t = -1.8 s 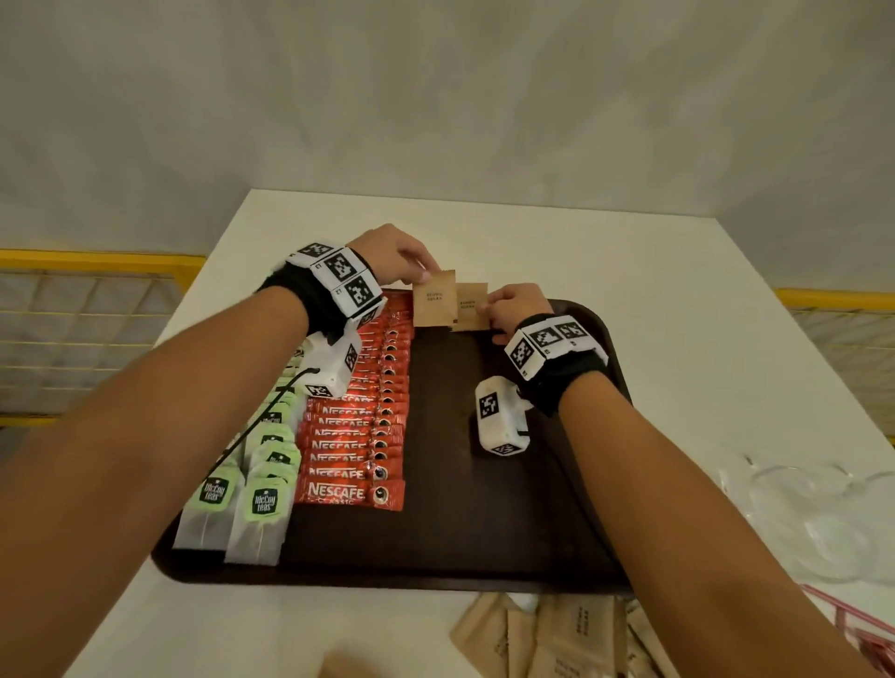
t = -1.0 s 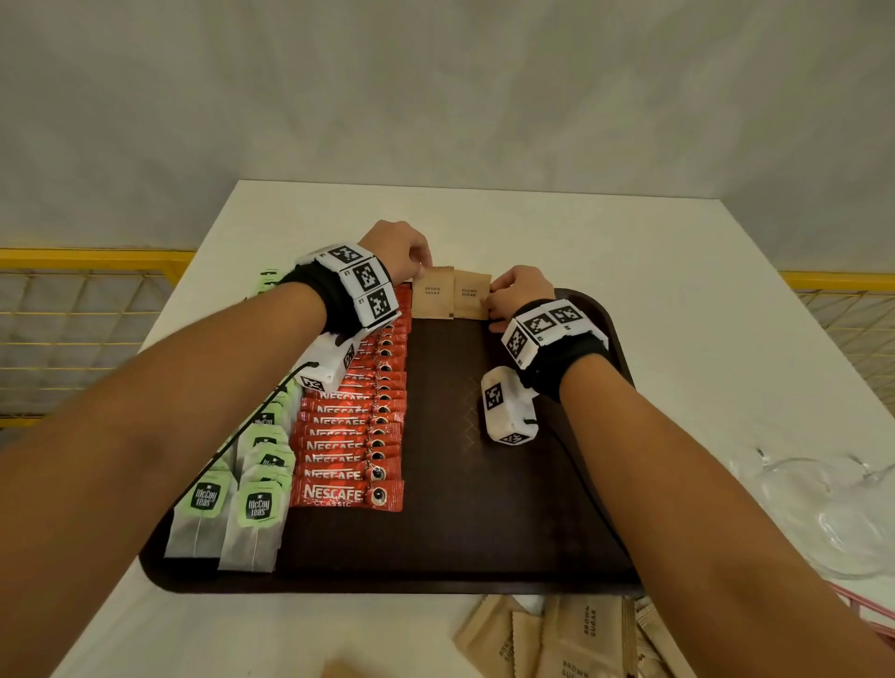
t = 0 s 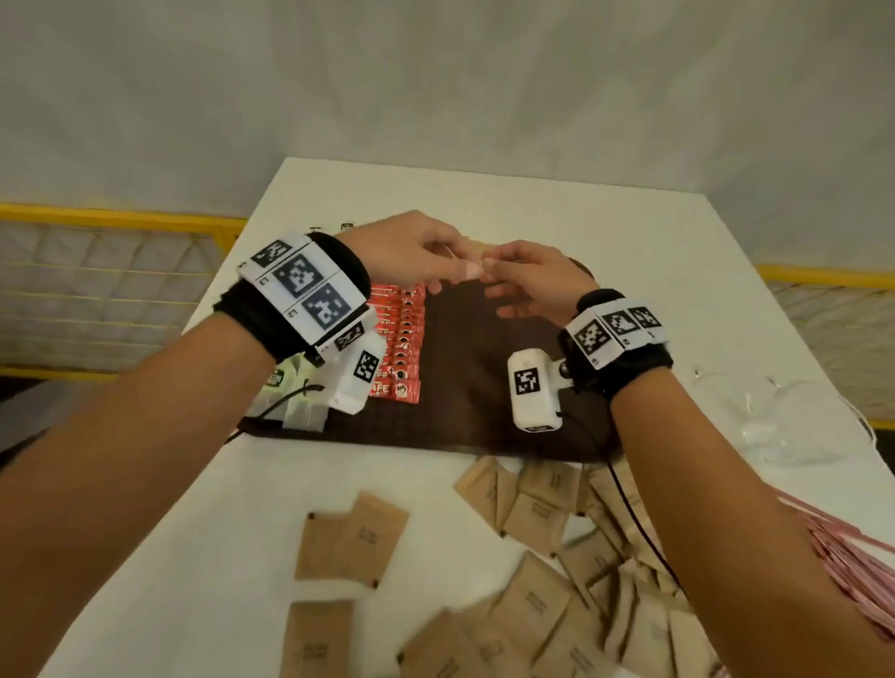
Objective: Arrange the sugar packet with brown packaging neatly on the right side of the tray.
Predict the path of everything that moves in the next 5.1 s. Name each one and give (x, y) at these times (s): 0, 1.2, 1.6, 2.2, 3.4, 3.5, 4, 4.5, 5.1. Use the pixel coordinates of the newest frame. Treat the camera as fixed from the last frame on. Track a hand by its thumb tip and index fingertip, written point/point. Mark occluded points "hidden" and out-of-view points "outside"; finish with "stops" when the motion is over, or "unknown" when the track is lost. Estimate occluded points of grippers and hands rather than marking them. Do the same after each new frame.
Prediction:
brown sugar packet: (369, 537) (405, 493) (433, 413) (419, 344) (455, 269) stops
brown sugar packet: hidden (505, 508) (499, 511) (471, 443) (486, 265) (486, 266) (482, 266) (481, 265) (472, 295)
brown sugar packet: (324, 545) (324, 545) (324, 545) (324, 545) (324, 545) (324, 545) (324, 545) (324, 545) (343, 540)
left hand: (481, 263)/(481, 263) (400, 511)/(399, 498) (418, 422)/(438, 409) (407, 333)/(422, 313) (449, 246)/(462, 241) (447, 244)/(462, 241) (437, 241)/(457, 238) (448, 228)/(458, 220) (349, 555)/(374, 490)
right hand: (481, 263)/(481, 260) (520, 535)/(505, 478) (508, 549)/(481, 481) (485, 419)/(483, 411) (489, 260)/(487, 254) (487, 260)/(486, 255) (486, 254)/(487, 250) (493, 242)/(497, 235) (471, 537)/(456, 492)

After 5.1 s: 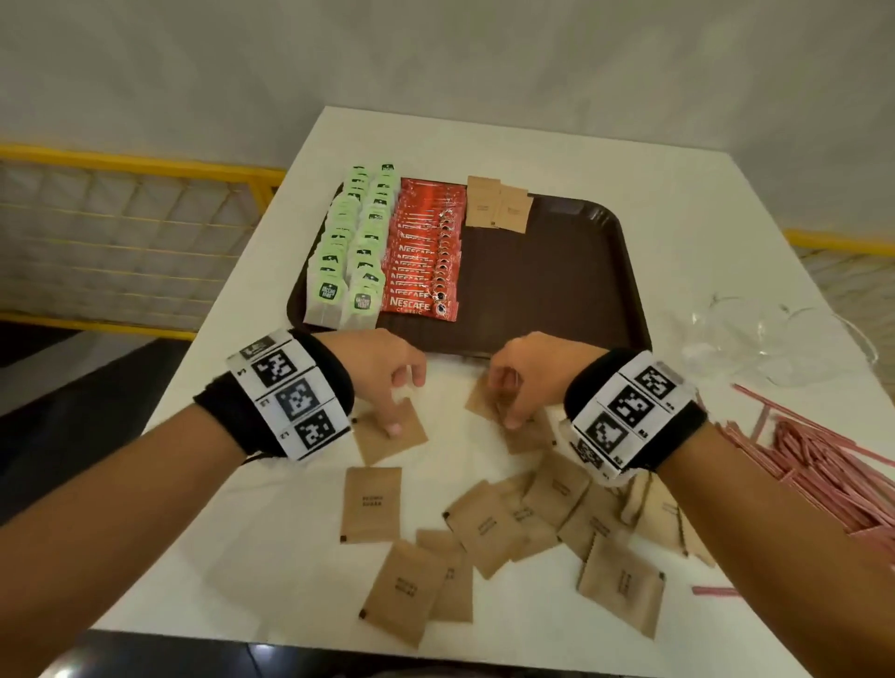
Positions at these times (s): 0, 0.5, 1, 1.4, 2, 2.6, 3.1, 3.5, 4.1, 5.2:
brown sugar packet: (390, 431) (396, 426) (439, 333) (483, 211) (489, 218) (481, 222) (486, 224) (487, 223) (482, 223) (477, 222)
brown sugar packet: (529, 431) (518, 419) (514, 366) (529, 236) (520, 224) stops
left hand: (401, 432)/(419, 387) (409, 421)/(414, 397) (434, 314)/(452, 307) (479, 186)/(481, 182) (488, 196)/(496, 191) (477, 202)/(481, 192) (483, 209)/(487, 197) (486, 215)/(486, 197) (493, 206)/(491, 179) (369, 496)/(385, 438)
right hand: (506, 425)/(491, 392) (509, 439)/(500, 395) (529, 355)/(519, 343) (547, 226)/(531, 216) (535, 204)/(519, 204) (521, 203)/(521, 202) (524, 212)/(528, 211) (533, 203)/(532, 196) (537, 201)/(535, 195) (502, 407)/(496, 381)

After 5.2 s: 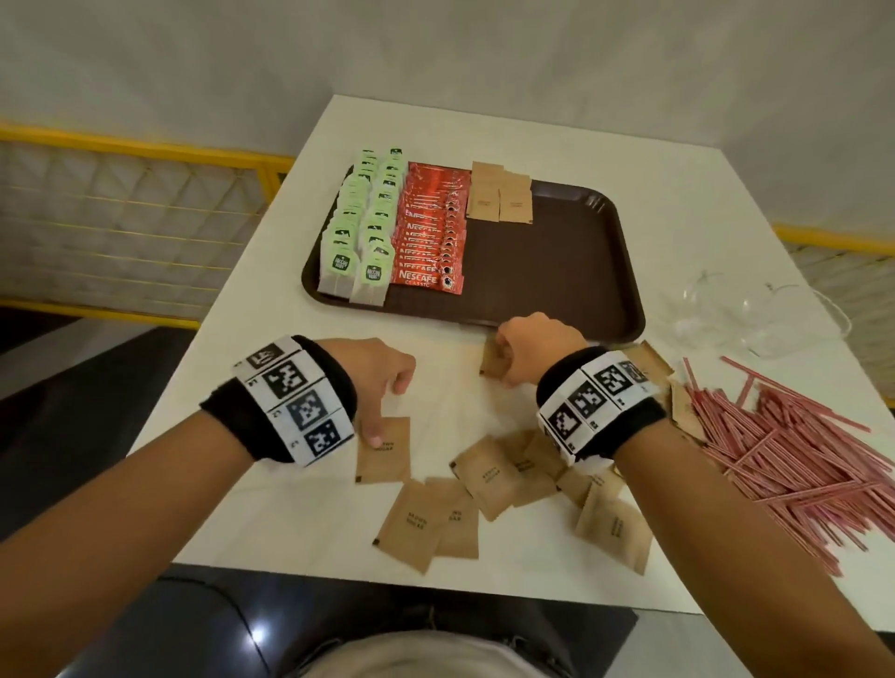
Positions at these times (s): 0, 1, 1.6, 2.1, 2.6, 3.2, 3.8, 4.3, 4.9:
brown sugar packet: (383, 449) (448, 245) (514, 212) (487, 212) (485, 215) (489, 217) hidden hidden (488, 217)
brown sugar packet: (495, 358) (488, 271) (543, 219) (520, 213) (516, 216) stops
brown sugar packet: (549, 364) (549, 364) (549, 364) (549, 364) (549, 364) (549, 364) (549, 364) (549, 364) (532, 372)
left hand: (381, 446)/(395, 397) (438, 248)/(452, 236) (515, 189)/(526, 184) (490, 193)/(501, 186) (495, 197)/(498, 186) (482, 230)/(487, 209) (506, 225)/(512, 204) (527, 200)/(522, 184) (481, 478)/(494, 428)
right hand: (505, 370)/(499, 348) (503, 261)/(498, 258) (554, 209)/(544, 206) (532, 211)/(529, 203) (525, 211)/(526, 203) (533, 207)/(534, 214) (521, 208)/(524, 214) (549, 195)/(537, 181) (544, 383)/(536, 364)

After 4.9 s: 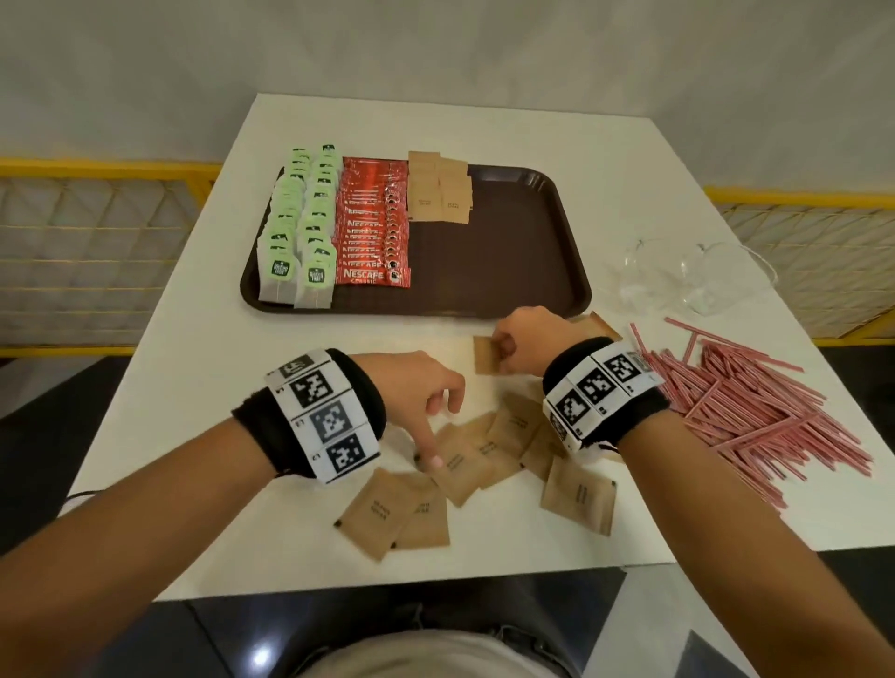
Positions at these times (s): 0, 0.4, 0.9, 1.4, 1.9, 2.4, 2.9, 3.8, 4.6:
brown sugar packet: (454, 463) (462, 426) (426, 236) (438, 211) (431, 177) (424, 181) (430, 213) (421, 215) (420, 211)
brown sugar packet: (488, 355) (487, 362) (486, 257) (472, 213) (470, 214) (483, 190) (463, 208) (449, 211) (450, 211)
left hand: (445, 467)/(455, 416) (448, 430)/(446, 397) (421, 214)/(430, 210) (432, 188)/(443, 186) (436, 166)/(436, 168) (425, 174)/(426, 156) (429, 189)/(428, 186) (445, 201)/(439, 182) (519, 449)/(528, 391)
right hand: (501, 364)/(491, 347) (494, 384)/(490, 340) (499, 274)/(494, 242) (490, 191)/(463, 193) (482, 209)/(467, 200) (476, 186)/(465, 176) (471, 214)/(470, 206) (462, 214)/(467, 211) (570, 350)/(582, 339)

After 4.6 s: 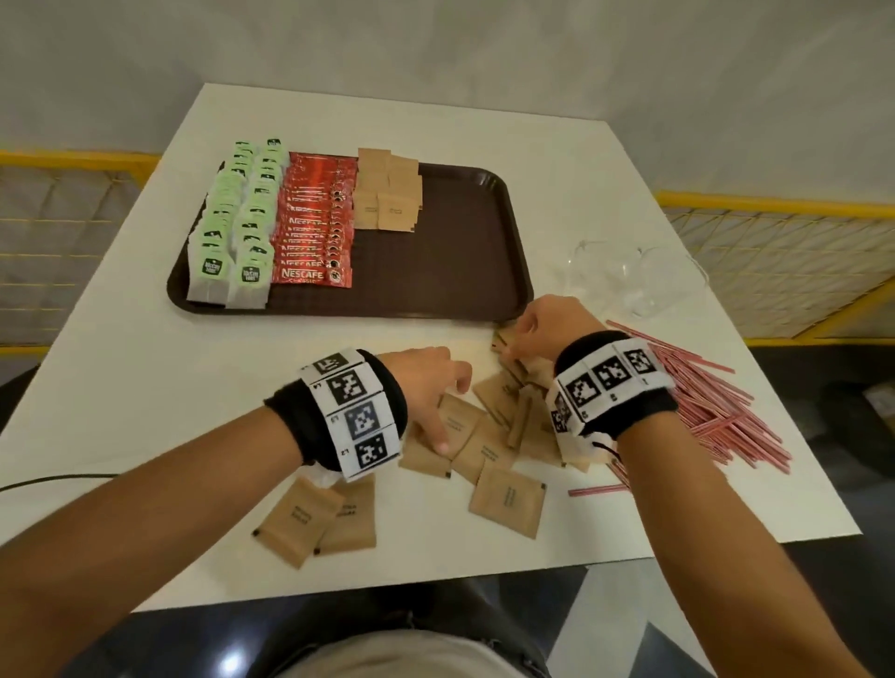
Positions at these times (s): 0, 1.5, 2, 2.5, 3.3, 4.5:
brown sugar packet: (456, 422) (377, 306) (371, 253) (379, 210) (372, 216) (372, 227)
brown sugar packet: (515, 352) (476, 359) (435, 282) (412, 222) (420, 214) (403, 226)
left hand: (450, 453)/(465, 394) (373, 302)/(368, 289) (366, 237)/(367, 223) (369, 187)/(377, 184) (363, 195)/(372, 189) (376, 229)/(372, 206)
right hand: (508, 352)/(521, 341) (471, 387)/(489, 346) (445, 311)/(431, 285) (424, 219)/(412, 211) (414, 199)/(413, 196) (399, 225)/(418, 224)

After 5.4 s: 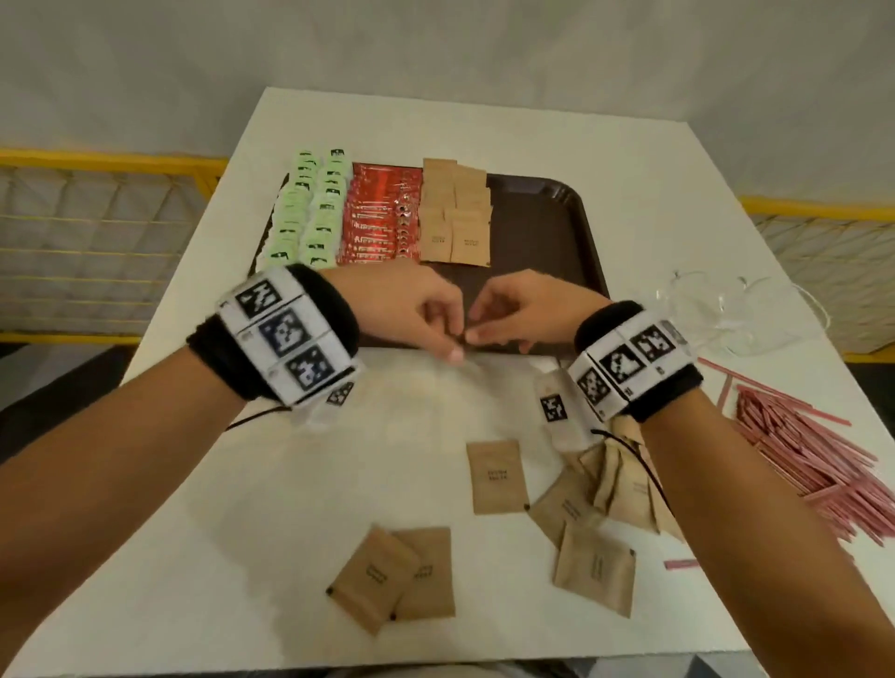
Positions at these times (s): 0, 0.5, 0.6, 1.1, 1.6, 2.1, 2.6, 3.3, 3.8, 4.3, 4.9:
brown sugar packet: (427, 572) (427, 572) (436, 543) (383, 443) (446, 252) (443, 254) (445, 257) stops
brown sugar packet: (496, 475) (492, 474) (490, 467) (474, 409) (508, 265) (486, 256) (477, 256) stops
brown sugar packet: (375, 577) (377, 568) (381, 543) (443, 504) (443, 504) (443, 504) (443, 504) (443, 504) (448, 502) (451, 473) (438, 328)
brown sugar packet: (566, 507) (566, 507) (566, 507) (566, 507) (566, 507) (566, 507) (566, 507) (566, 507) (566, 507) (525, 477) (518, 402)
brown sugar packet: (596, 568) (596, 568) (596, 568) (596, 568) (596, 568) (596, 568) (596, 568) (596, 568) (596, 568) (552, 528) (559, 519)
left hand: (466, 356)/(462, 337) (399, 561)/(429, 504) (405, 532)/(421, 493) (390, 415)/(397, 411) (444, 232)/(452, 224) (441, 234)/(450, 226) (444, 264)/(447, 239) (473, 403)/(474, 375) (445, 516)/(451, 459) (449, 484)/(464, 439) (433, 317)/(445, 300)
right hand: (462, 335)/(470, 321) (483, 502)/(465, 430) (477, 493)/(468, 430) (480, 399)/(471, 386) (511, 257)/(500, 247) (498, 252)/(488, 241) (484, 242)/(486, 238) (457, 292)/(461, 280) (547, 482)/(534, 431) (540, 500)/(533, 437) (539, 404)/(540, 387)

